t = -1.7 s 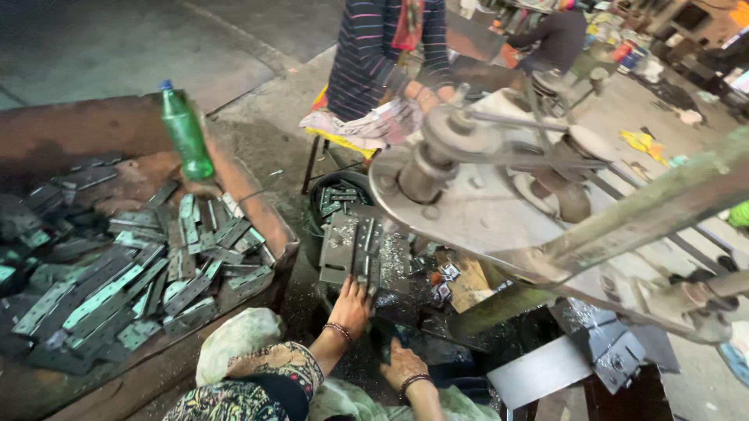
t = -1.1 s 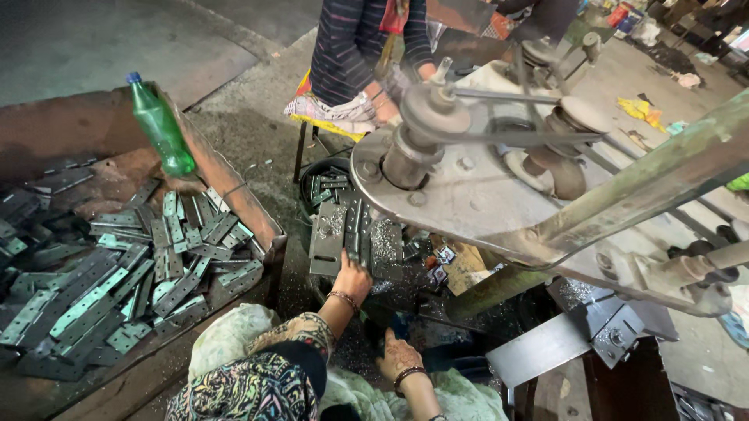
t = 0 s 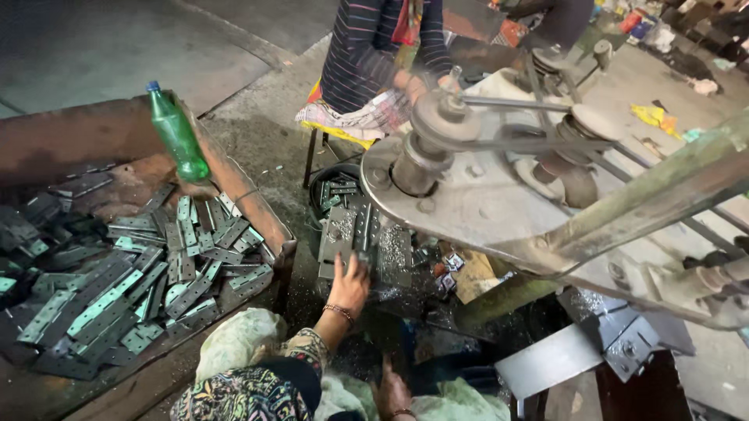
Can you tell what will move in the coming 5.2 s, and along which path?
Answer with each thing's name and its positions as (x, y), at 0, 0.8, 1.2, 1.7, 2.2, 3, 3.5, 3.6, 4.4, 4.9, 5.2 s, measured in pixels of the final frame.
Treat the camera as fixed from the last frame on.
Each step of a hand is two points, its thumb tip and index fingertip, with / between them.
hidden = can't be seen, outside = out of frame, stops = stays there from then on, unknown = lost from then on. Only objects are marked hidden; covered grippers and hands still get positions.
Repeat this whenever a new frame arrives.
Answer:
steel hinge with holes: (364, 234) (356, 227) (357, 230) (356, 221) (357, 231) (381, 273) (361, 277) (363, 279) (360, 261) (355, 257) (356, 250)
left hand: (363, 289)/(366, 270) (361, 265)/(359, 255) (361, 257)/(360, 250) (364, 242)/(365, 231) (363, 270)/(361, 259) (365, 273)/(357, 269) (365, 277)/(362, 259) (364, 291)/(360, 275) (366, 281)/(362, 275) (364, 285)/(361, 275) (362, 271)/(360, 267)
right hand: (366, 381)/(387, 343) (387, 375)/(400, 343) (372, 374)/(390, 349) (371, 376)/(388, 343) (387, 368)/(399, 337) (401, 284)/(404, 276) (375, 291)/(369, 278) (374, 304)/(373, 284) (385, 382)/(401, 347) (368, 383)/(391, 347) (387, 372)/(398, 338)

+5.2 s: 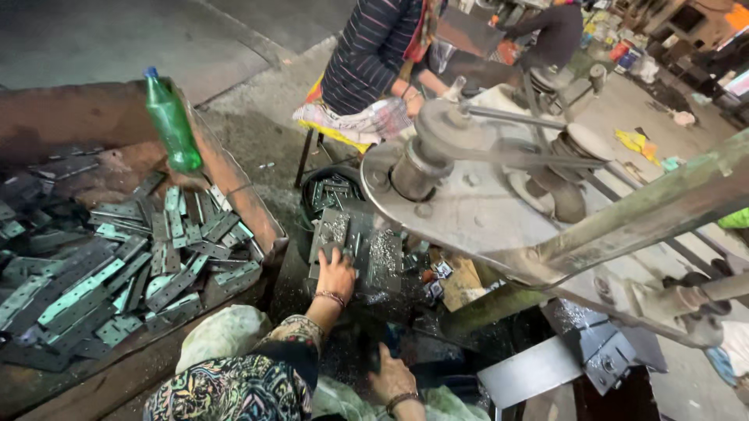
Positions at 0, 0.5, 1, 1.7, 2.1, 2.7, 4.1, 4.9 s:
steel hinge with holes: (346, 251) (345, 242) (346, 230) (337, 234) (157, 265) (170, 289) stops
steel hinge with holes: hidden hidden hidden hidden hidden (144, 268) (355, 249) (355, 242)
left hand: (351, 274)/(350, 269) (352, 267)/(351, 258) (355, 256)/(352, 250) (346, 268)/(347, 258) (196, 277)/(181, 267) (146, 267)/(132, 267) (357, 294)/(353, 277) (356, 282)/(356, 265)
right hand: (370, 377)/(383, 343) (369, 389)/(383, 347) (354, 384)/(379, 350) (364, 380)/(383, 345) (385, 363)/(396, 326) (383, 369)/(395, 336) (367, 375)/(380, 342) (369, 378)/(383, 345)

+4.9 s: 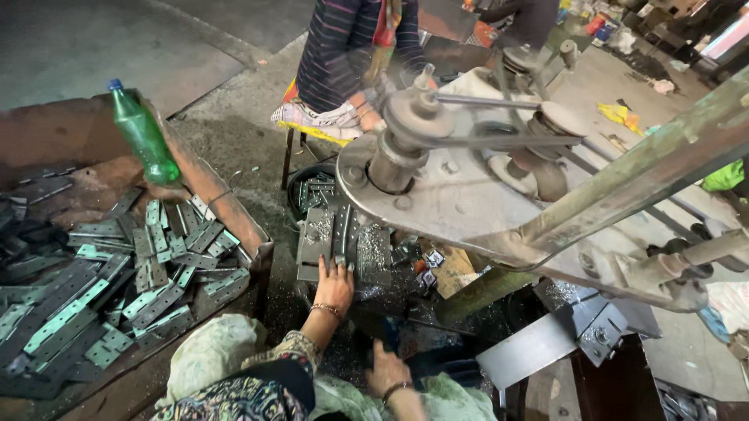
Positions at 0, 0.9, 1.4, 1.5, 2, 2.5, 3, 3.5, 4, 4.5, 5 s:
steel hinge with holes: (343, 240) (341, 232) (337, 234) (337, 233) (337, 226) (338, 220) (334, 292) (364, 274) (334, 272) (340, 262) (341, 262)
left hand: (347, 279)/(346, 263) (343, 270)/(340, 261) (342, 258)/(340, 247) (344, 255)/(340, 244) (344, 246)/(342, 240) (344, 244)/(345, 232) (338, 309)/(338, 293) (348, 273)/(343, 266) (338, 284)/(333, 266) (347, 280)/(341, 275) (349, 280)/(343, 276)
right hand: (369, 374)/(380, 339) (358, 383)/(377, 346) (369, 377)/(380, 344) (361, 384)/(378, 348) (371, 375)/(380, 344) (352, 382)/(374, 349) (364, 374)/(378, 341) (378, 290)/(384, 281) (357, 298)/(353, 281) (370, 382)/(382, 343) (372, 374)/(384, 339)

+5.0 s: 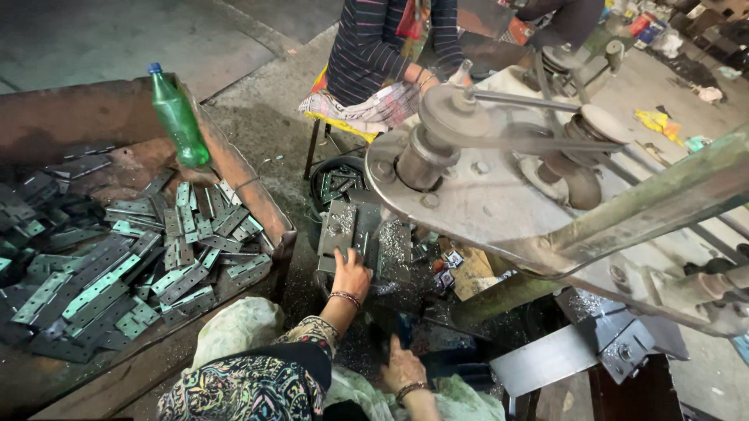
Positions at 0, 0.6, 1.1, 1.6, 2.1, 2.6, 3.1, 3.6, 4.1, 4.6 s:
steel hinge with holes: (360, 255) (356, 248) (355, 240) (356, 226) (357, 226) (355, 219) (349, 219) (173, 259) (179, 280) (186, 301)
steel hinge with holes: hidden hidden hidden hidden hidden hidden hidden hidden (161, 277) (264, 242)
dark drill press lever handle: (384, 339) (381, 350) (378, 355) (382, 347) (383, 344) (386, 341) (385, 354) (399, 329) (401, 336) (386, 337)
left hand: (367, 273)/(361, 270) (365, 271)/(359, 265) (362, 261)/(359, 256) (364, 249)/(363, 240) (366, 251)/(362, 245) (364, 245)/(363, 236) (363, 253)/(362, 245) (211, 273)/(195, 271) (175, 283)/(163, 268) (272, 248)/(255, 228)
right hand: (383, 369)/(397, 335) (368, 377)/(393, 344) (366, 374)/(386, 345) (374, 380)/(392, 344) (380, 373)/(394, 339) (385, 369)/(397, 336) (372, 370)/(391, 337) (397, 352)/(407, 316) (398, 354)/(406, 319) (385, 360)/(396, 330)

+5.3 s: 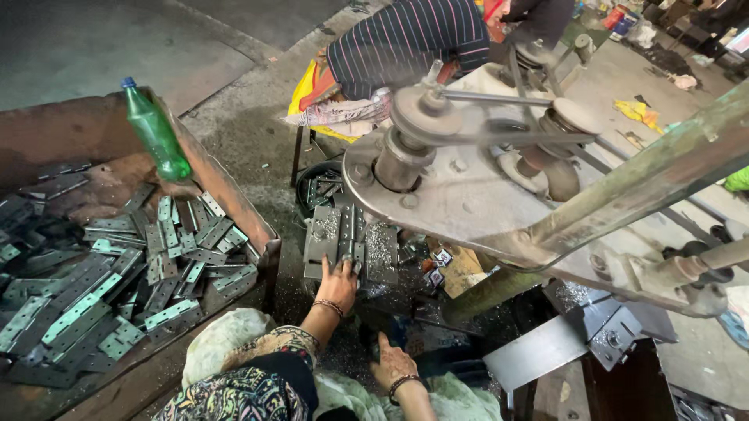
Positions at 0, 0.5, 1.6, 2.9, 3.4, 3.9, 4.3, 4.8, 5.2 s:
steel hinge with holes: (350, 243) (350, 233) (345, 225) (343, 221) (338, 285) (370, 271) (347, 264) (346, 253) (341, 251)
dark drill press lever handle: (373, 339) (374, 336) (371, 355) (375, 353) (374, 340) (373, 339) (375, 341) (377, 343) (376, 348)
left hand: (353, 281)/(355, 264) (357, 272)/(353, 261) (347, 265)/(345, 255) (351, 242)/(351, 231) (340, 308)/(340, 295) (352, 272)/(350, 267) (346, 274)/(341, 258) (352, 281)/(348, 276) (346, 277)/(346, 264)
right hand: (373, 366)/(384, 331) (377, 365)/(387, 332) (363, 378)/(380, 340) (367, 379)/(386, 343) (373, 365)/(386, 336) (387, 283)/(393, 274) (363, 287)/(360, 277) (373, 373)/(391, 339) (369, 373)/(385, 336)

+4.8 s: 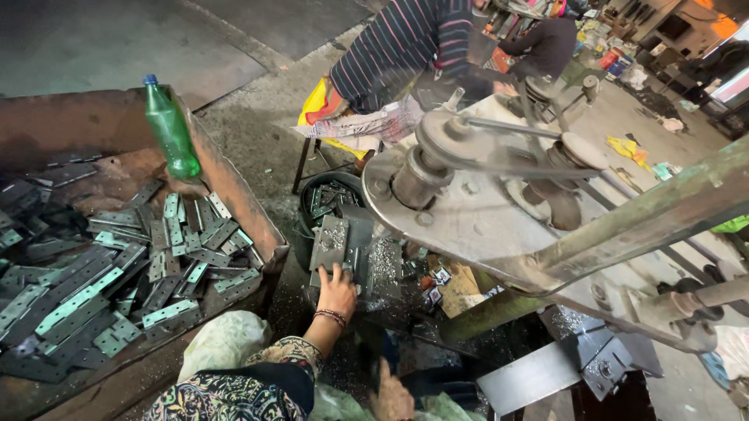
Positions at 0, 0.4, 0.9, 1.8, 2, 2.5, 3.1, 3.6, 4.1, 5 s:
steel hinge with holes: (349, 264) (344, 262) (344, 252) (350, 240) (349, 241) (352, 239) (349, 235) (342, 238) (145, 313) hidden
left hand: (353, 292)/(349, 287) (347, 288)/(348, 275) (348, 278)/(348, 267) (357, 268)/(351, 260) (356, 267)/(350, 261) (358, 274)/(350, 266) (358, 258)/(354, 250) (347, 267)/(350, 254) (165, 308)/(161, 303) (170, 303)/(158, 295)
right hand: (367, 388)/(386, 354) (363, 387)/(381, 350) (351, 391)/(374, 365) (372, 387)/(383, 353) (357, 396)/(377, 363) (369, 395)/(382, 357) (372, 391)/(385, 356) (358, 388)/(379, 350) (385, 373)/(398, 341) (386, 378)/(399, 345)

